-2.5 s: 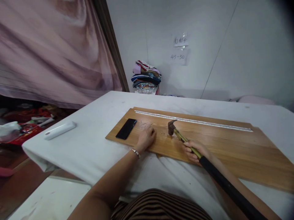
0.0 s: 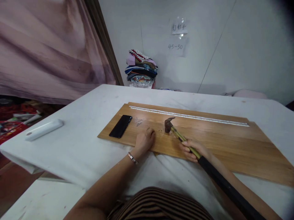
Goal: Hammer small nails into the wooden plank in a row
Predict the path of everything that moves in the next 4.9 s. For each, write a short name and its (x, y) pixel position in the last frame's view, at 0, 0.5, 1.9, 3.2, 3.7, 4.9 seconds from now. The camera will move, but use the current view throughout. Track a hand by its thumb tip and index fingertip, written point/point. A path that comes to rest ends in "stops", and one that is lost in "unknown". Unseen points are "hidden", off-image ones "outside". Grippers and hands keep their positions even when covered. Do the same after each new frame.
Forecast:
claw hammer with yellow and black handle: (201, 159) (201, 159) (201, 159) (202, 160) (202, 159) (199, 148)
left hand: (154, 133)/(154, 135) (153, 133)/(154, 135) (153, 133)/(153, 136) (151, 132)/(153, 132) (139, 121)/(140, 124) (192, 114)/(194, 120)
right hand: (183, 144)/(176, 139) (183, 144)/(176, 138) (183, 143)/(178, 139) (183, 143)/(176, 138) (184, 143)/(176, 137) (199, 128)/(188, 130)

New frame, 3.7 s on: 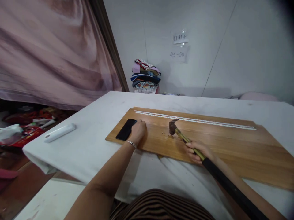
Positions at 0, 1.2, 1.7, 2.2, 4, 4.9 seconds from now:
claw hammer with yellow and black handle: (205, 161) (202, 150) (148, 135) (140, 155) (144, 153) (144, 152)
left hand: (144, 124)/(145, 127) (194, 116)/(196, 123) (169, 106)/(170, 113) (165, 130)/(165, 138) stops
right hand: (186, 145)/(179, 139) (200, 130)/(191, 132) (201, 128)/(200, 127) (204, 129)/(203, 129) (208, 129)/(205, 127) (207, 129)/(206, 126)

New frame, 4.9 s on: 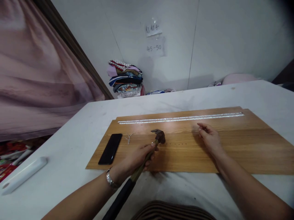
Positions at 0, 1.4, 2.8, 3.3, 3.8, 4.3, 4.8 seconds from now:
right hand: (198, 129)/(197, 125) (198, 132)/(195, 127) (197, 131)/(194, 130) stops

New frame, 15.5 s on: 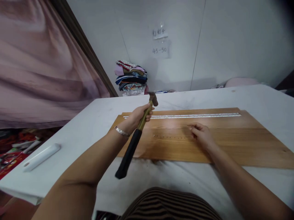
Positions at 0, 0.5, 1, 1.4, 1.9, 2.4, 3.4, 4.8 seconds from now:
claw hammer with yellow and black handle: (138, 132) (194, 136) (209, 158) (206, 160) (198, 159) stops
left hand: (151, 104)/(153, 109) (181, 105)/(184, 111) (184, 129)/(185, 132) (156, 153)/(156, 155) (157, 147)/(157, 150) stops
right hand: (190, 128)/(188, 126) (196, 125)/(188, 129) (184, 136)/(188, 141) (180, 139)/(180, 141) (174, 137)/(178, 143) (172, 141)/(176, 145) stops

